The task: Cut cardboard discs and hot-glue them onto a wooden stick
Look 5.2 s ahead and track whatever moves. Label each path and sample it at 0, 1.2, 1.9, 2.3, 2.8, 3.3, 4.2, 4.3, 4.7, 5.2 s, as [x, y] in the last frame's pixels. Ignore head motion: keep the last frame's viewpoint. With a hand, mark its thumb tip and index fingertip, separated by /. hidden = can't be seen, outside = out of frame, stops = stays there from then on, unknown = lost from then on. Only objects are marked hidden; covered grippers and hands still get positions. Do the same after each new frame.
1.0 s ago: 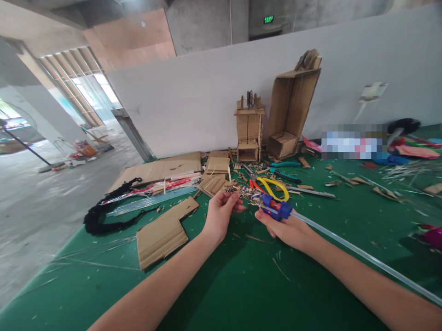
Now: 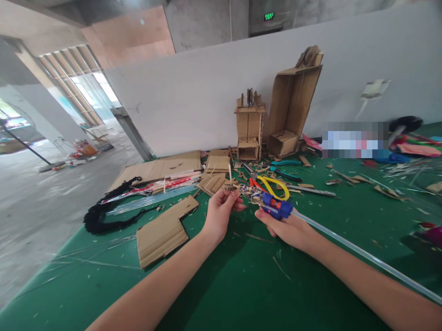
blue hot glue gun: [277, 207] [276, 209] [279, 204] [279, 203] [279, 203] [280, 202] [280, 203] [280, 203] [282, 199] [283, 197]
right hand: [253, 211]/[266, 223] [252, 214]/[267, 227] [256, 208]/[271, 227] [257, 207]/[267, 224] [256, 208]/[269, 226] [256, 208]/[269, 226] [256, 209]/[269, 227] [256, 209]/[269, 226] [259, 205]/[269, 221] [262, 203]/[271, 218]

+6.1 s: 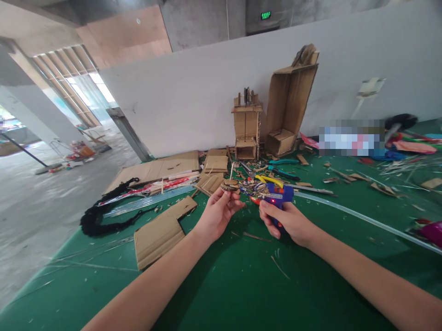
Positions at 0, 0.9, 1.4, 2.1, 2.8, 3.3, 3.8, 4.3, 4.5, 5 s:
blue hot glue gun: [278, 195] [278, 195] [279, 195] [279, 194] [290, 186] [285, 182] [291, 184] stops
wooden stick with cardboard discs: [230, 185] [230, 186] [233, 185] [230, 184] [225, 184] [229, 181] [257, 192] [252, 185] [239, 191] [235, 195]
left hand: [233, 191]/[232, 194] [233, 191]/[228, 202] [233, 191]/[231, 197] [233, 190]/[229, 199] [230, 190]/[223, 201] [226, 184]/[230, 193] [260, 200]/[262, 207] [255, 195]/[258, 206] [245, 197]/[249, 208] [237, 204]/[241, 209]
right hand: [258, 200]/[266, 216] [259, 203]/[267, 219] [259, 201]/[266, 217] [260, 201]/[265, 218] [269, 187]/[270, 195] [286, 188]/[291, 179] [253, 203]/[248, 196] [247, 196]/[247, 196] [234, 198]/[236, 200] [229, 202]/[231, 205]

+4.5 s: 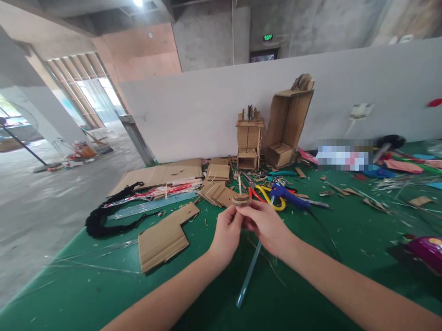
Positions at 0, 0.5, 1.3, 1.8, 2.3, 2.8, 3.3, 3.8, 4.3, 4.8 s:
wooden stick with cardboard discs: [241, 200] [237, 203] [239, 206] [238, 195] [238, 194] [226, 217] [222, 220] [229, 225] [220, 217] [229, 224]
left hand: [247, 205]/[250, 216] [239, 212]/[242, 217] [245, 219]/[245, 231] [244, 218]/[246, 227] [224, 207]/[218, 199] [237, 232]/[230, 193] [232, 227]/[230, 222] [234, 232]/[237, 225] [232, 223]/[230, 219] [235, 233]/[238, 223]
right hand: [237, 206]/[238, 208] [232, 210]/[233, 212] [235, 210]/[231, 207] [233, 201]/[229, 204] [238, 198]/[233, 207] [227, 221]/[234, 233] [235, 224]/[237, 237] [237, 225]/[239, 240] [237, 223]/[236, 229] [237, 227]/[245, 238]

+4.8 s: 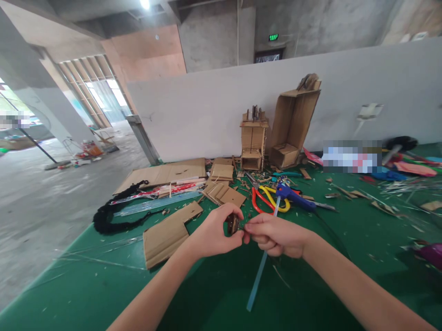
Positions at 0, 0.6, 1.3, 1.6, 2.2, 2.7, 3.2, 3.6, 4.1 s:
wooden stick with cardboard discs: [233, 223] [227, 213] [237, 204] stops
left hand: [240, 233]/[243, 223] [238, 222]/[234, 202] [242, 216]/[232, 191] [242, 213]/[233, 196] [241, 211]/[238, 207] [238, 210]/[233, 208] [241, 210]/[238, 207] [237, 208]/[235, 201] [239, 211]/[240, 208]
right hand: [242, 227]/[249, 238] [244, 218]/[239, 224] [247, 213]/[249, 225] [246, 211]/[249, 224] [243, 211]/[249, 225] [243, 212]/[243, 224] [241, 211]/[242, 217] [242, 210]/[250, 220] [244, 210]/[252, 222]

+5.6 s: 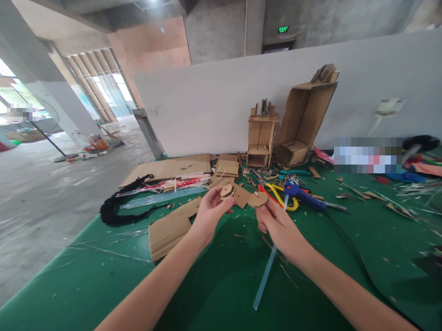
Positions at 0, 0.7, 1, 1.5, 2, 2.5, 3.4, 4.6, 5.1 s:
wooden stick with cardboard discs: [227, 191] [235, 195] [238, 199] [239, 199] [237, 199] [245, 205] [247, 207] [246, 212] [246, 213]
single cardboard disc: [258, 200] [250, 211] [250, 220] [243, 225] [237, 223] stops
left hand: [236, 198]/[231, 190] [245, 204]/[238, 193] [247, 210]/[240, 196] [247, 208]/[242, 198] [245, 207]/[242, 198] [251, 217]/[248, 195] [240, 206]/[243, 207] [242, 213]/[243, 214] [244, 214]/[242, 215]
right hand: [256, 203]/[255, 211] [257, 215]/[254, 222] [263, 227]/[252, 222] [259, 227]/[246, 220] [253, 212]/[246, 216] [252, 215]/[243, 217] [252, 214]/[246, 222] [254, 216]/[253, 225] [255, 214]/[249, 219]

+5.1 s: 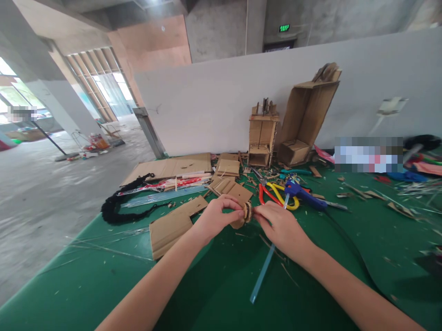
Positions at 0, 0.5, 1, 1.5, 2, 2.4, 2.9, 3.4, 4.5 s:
wooden stick with cardboard discs: [247, 212] [248, 215] [244, 206] [249, 206] [253, 204] [250, 206] [250, 206] [248, 208] [252, 204]
left hand: [245, 213]/[243, 214] [245, 217]/[244, 217] [240, 205]/[240, 207] [239, 207]/[238, 203] [236, 204]/[235, 197] [237, 197]/[237, 196] [238, 197]/[240, 199] [230, 196]/[235, 197] [240, 206]/[245, 198]

